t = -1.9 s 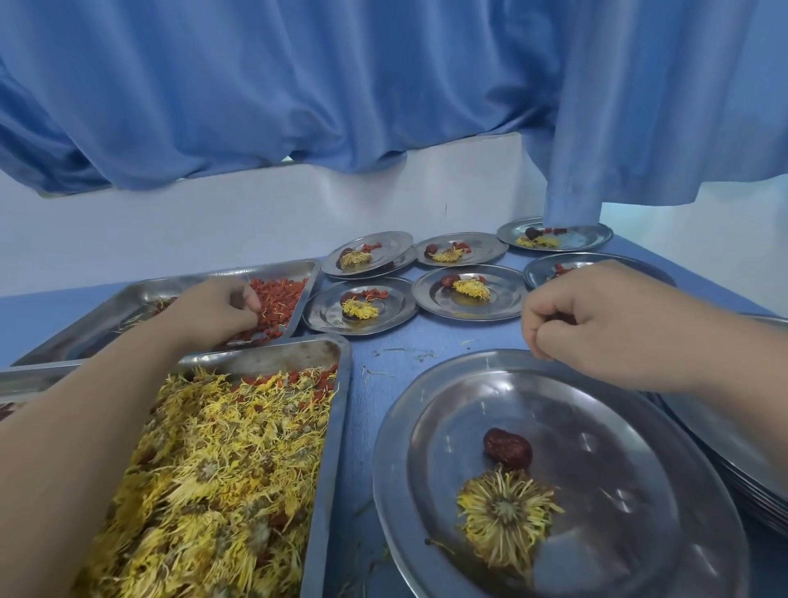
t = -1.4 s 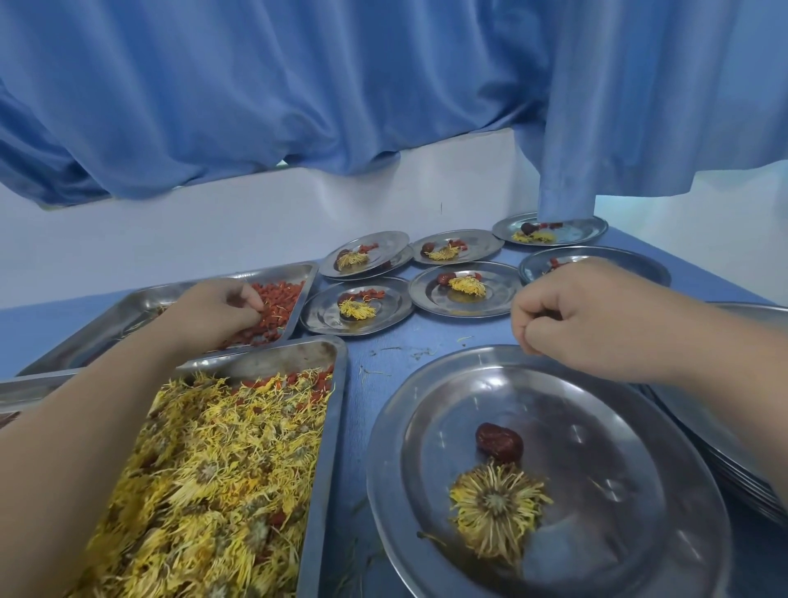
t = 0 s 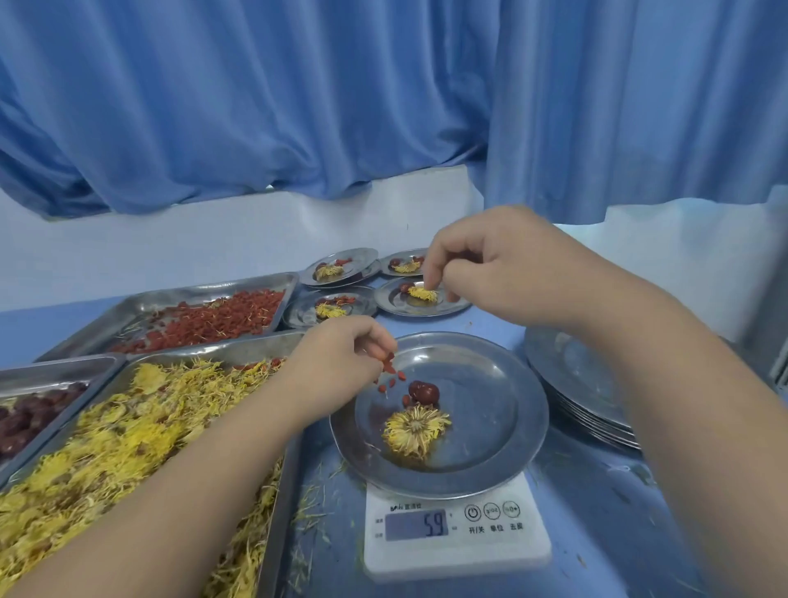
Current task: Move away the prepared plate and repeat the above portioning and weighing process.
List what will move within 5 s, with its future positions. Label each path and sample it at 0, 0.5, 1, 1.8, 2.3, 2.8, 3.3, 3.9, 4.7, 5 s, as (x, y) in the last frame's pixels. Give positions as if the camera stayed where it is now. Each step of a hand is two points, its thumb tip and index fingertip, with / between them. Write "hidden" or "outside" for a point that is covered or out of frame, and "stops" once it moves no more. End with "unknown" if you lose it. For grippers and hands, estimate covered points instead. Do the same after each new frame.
round steel plate: (443, 413) (443, 413) (443, 413) (443, 413) (439, 410) (347, 301) (317, 289) (326, 300) stops
pinch of red goji berries: (390, 372) (301, 312) stops
left hand: (372, 364)/(397, 355) (398, 357)/(400, 349) (374, 345)/(388, 346) (347, 355)/(353, 359) (346, 420)/(357, 429) (305, 332)/(316, 332) (304, 310)/(312, 312) (301, 306)/(295, 303) (386, 362)/(397, 357) (350, 379)/(366, 373)
right hand: (449, 270)/(424, 290) (547, 396)/(518, 415) (546, 394)/(523, 410) (553, 402)/(526, 414) (551, 398)/(529, 414) (503, 360)/(476, 379) (521, 381)/(501, 390) (522, 387)/(500, 398) (577, 403)/(560, 393) (605, 421)/(652, 447)

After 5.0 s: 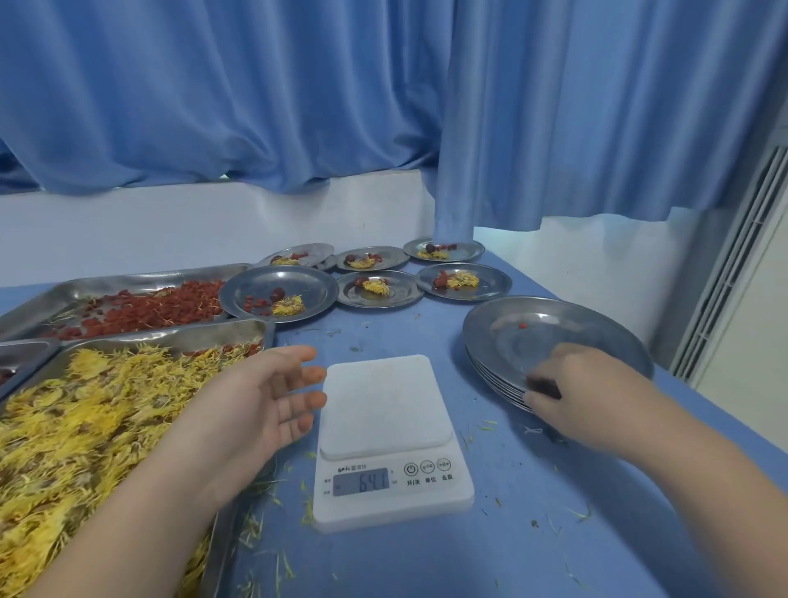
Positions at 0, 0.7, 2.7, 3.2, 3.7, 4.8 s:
round steel plate: (554, 339) (522, 328) hidden hidden hidden (380, 379)
right hand: (524, 391)/(557, 407) (548, 370)/(536, 369) unknown

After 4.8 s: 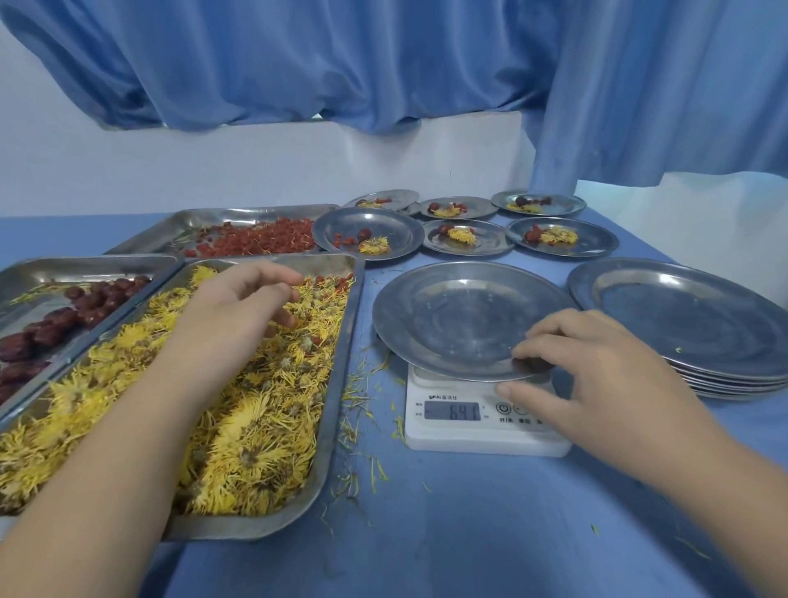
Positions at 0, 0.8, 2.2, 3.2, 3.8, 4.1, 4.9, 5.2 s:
yellow dried chrysanthemum: hidden hidden hidden hidden (261, 373) (243, 329) (436, 294) (426, 325)
left hand: (281, 282)/(303, 277) (298, 295)/(317, 291) (298, 296)/(317, 294) (239, 380)/(234, 374) (250, 381)/(242, 388) (232, 337)/(226, 345) (420, 295)/(428, 301) (425, 282)/(418, 268)
right hand: (501, 391)/(511, 370) (558, 467)/(553, 414) (520, 460)/(521, 400) (519, 429)/(581, 422) (515, 427)/(581, 423) (518, 417)/(589, 413) (524, 402)/(595, 416) (517, 407)/(583, 422)

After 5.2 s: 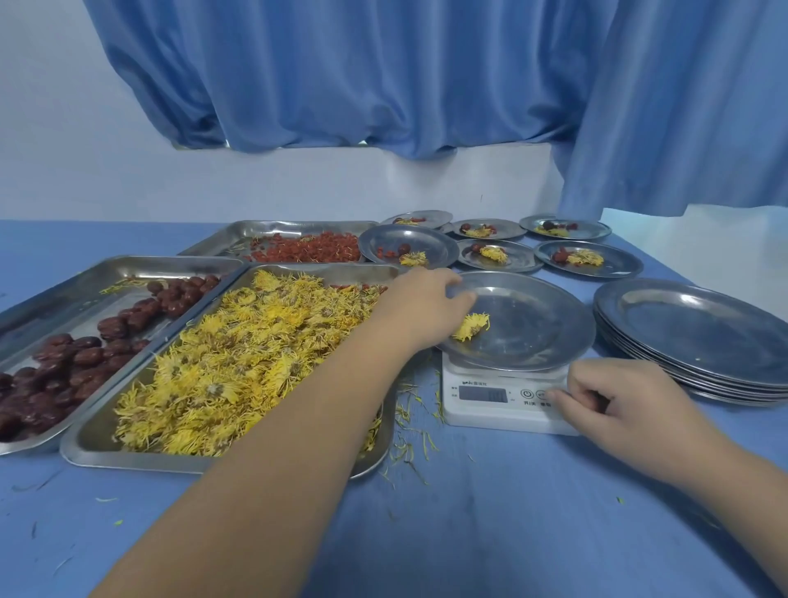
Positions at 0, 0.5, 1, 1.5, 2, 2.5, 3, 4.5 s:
dried red date: hidden hidden hidden hidden (205, 305) (426, 276) (480, 311) (480, 311)
left hand: (472, 287)/(462, 277) (310, 268)/(316, 275) (134, 323)/(162, 333) (154, 336)/(168, 334) (221, 282)/(230, 283) (431, 270)/(441, 273) (416, 269)/(420, 268) (351, 262)/(352, 271)
right hand: (550, 397)/(610, 405) (479, 387)/(535, 403) (474, 395)/(529, 406) (472, 404)/(528, 411) (474, 403)/(529, 409) (494, 379)/(552, 388) (493, 347)/(549, 359) (473, 250)/(498, 261)

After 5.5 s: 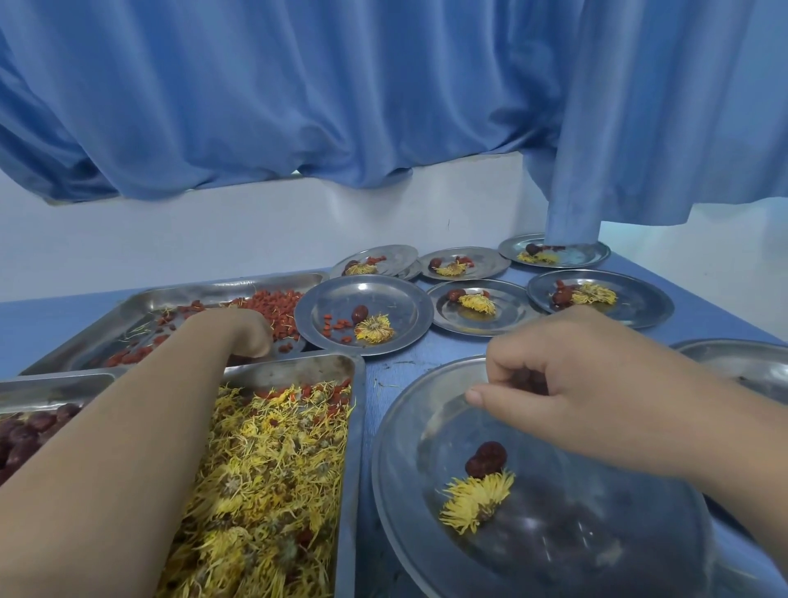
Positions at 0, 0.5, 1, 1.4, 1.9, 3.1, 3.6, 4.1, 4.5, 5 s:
round steel plate: (542, 491) (542, 491) (542, 491) (542, 491) (542, 491) (542, 491) (536, 486) (483, 264) (471, 241) (457, 252)
pinch of red goji berries: hidden hidden (249, 319) (375, 337) (434, 380) (454, 249) stops
left hand: (259, 353)/(260, 351) (257, 339)/(252, 349) (259, 312)/(261, 307) (387, 348)/(393, 334) (453, 371)/(480, 368) (386, 365)/(428, 370) (393, 372)/(427, 371) (308, 216)/(323, 216) (337, 251)/(349, 254) (340, 260)/(354, 262)
right hand: (469, 391)/(525, 398) (473, 384)/(527, 394) (487, 371)/(543, 389) (525, 341)/(585, 365) (523, 342)/(572, 369) (743, 554)/outside (675, 558)/(696, 595) (564, 295)/(557, 295) (488, 263)/(491, 257) (473, 266)/(479, 256)

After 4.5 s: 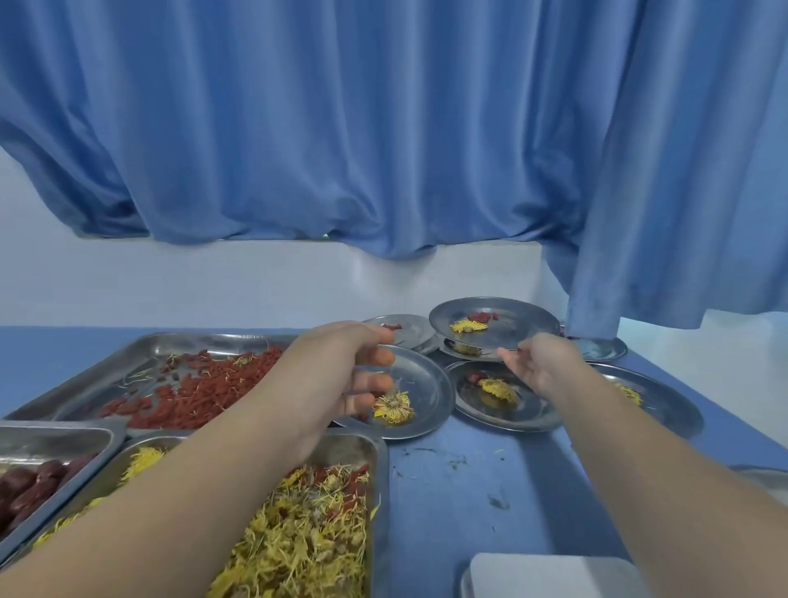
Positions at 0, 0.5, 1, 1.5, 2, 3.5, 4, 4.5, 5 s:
round steel plate: (495, 324) (476, 331) (467, 332) (474, 332) stops
left hand: (382, 332)/(392, 336) (380, 340)/(392, 342) (375, 333)/(387, 335) (384, 328)/(400, 327) (464, 433)/(479, 419) (538, 409)/(547, 418) (509, 357)/(508, 347) (599, 437)/(618, 439) outside/(466, 597)
right hand: (513, 350)/(515, 343) (494, 349)/(498, 338) (487, 355)/(486, 357) (504, 343)/(502, 344) (546, 387)/(549, 399) (708, 403)/(716, 420) (777, 389)/(784, 401) outside outside

